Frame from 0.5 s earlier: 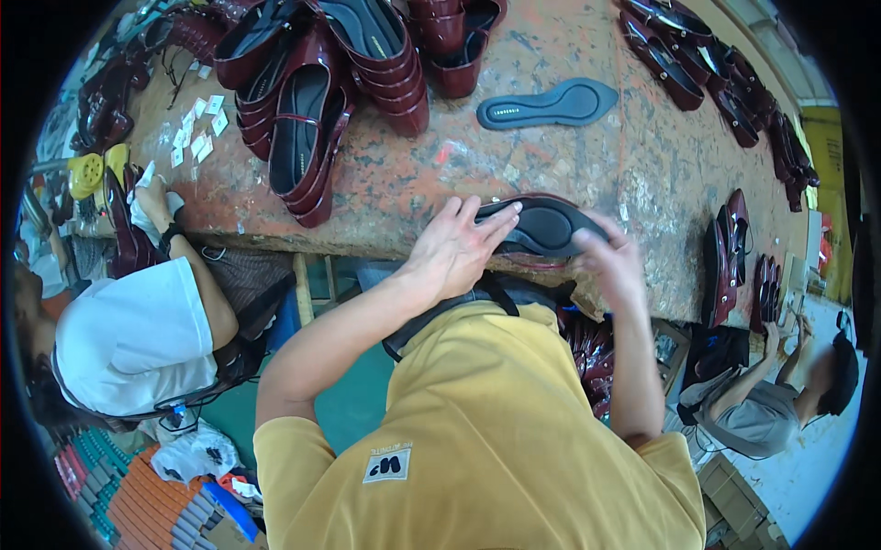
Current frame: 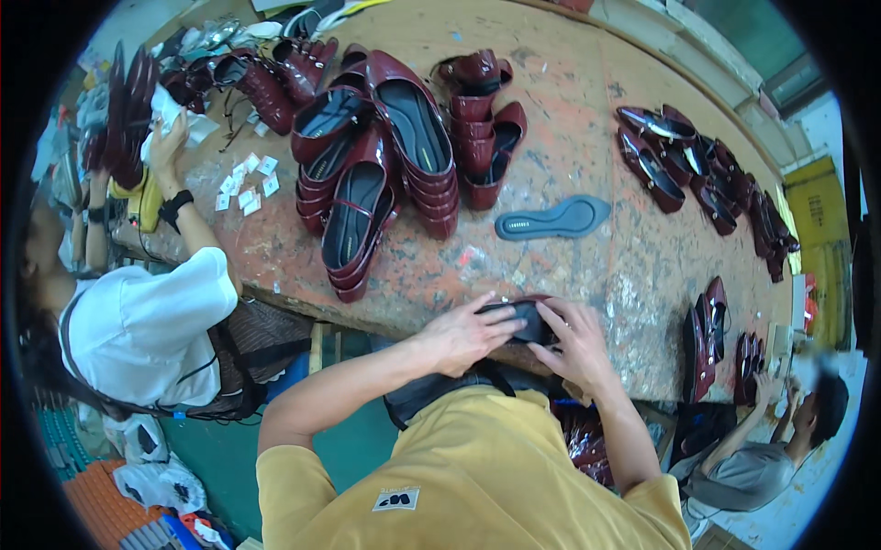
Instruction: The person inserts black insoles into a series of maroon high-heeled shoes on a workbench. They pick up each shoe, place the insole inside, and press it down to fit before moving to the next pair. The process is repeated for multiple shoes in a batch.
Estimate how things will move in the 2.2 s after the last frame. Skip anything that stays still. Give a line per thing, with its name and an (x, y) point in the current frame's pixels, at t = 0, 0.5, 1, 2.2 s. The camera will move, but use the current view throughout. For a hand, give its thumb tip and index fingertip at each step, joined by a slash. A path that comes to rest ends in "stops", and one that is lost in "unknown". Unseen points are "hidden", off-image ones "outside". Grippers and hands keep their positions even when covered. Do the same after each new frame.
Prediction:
maroon patent shoe: (530, 327) (528, 322) (569, 302) (511, 321)
black insole: (524, 320) hidden hidden (495, 314)
left hand: (468, 357)/(509, 333) (514, 353)/(540, 330) (566, 322)/(586, 267) (460, 325)/(458, 303)
right hand: (537, 347)/(544, 305) (546, 345)/(557, 293) (565, 334)/(570, 321) (535, 300)/(526, 267)

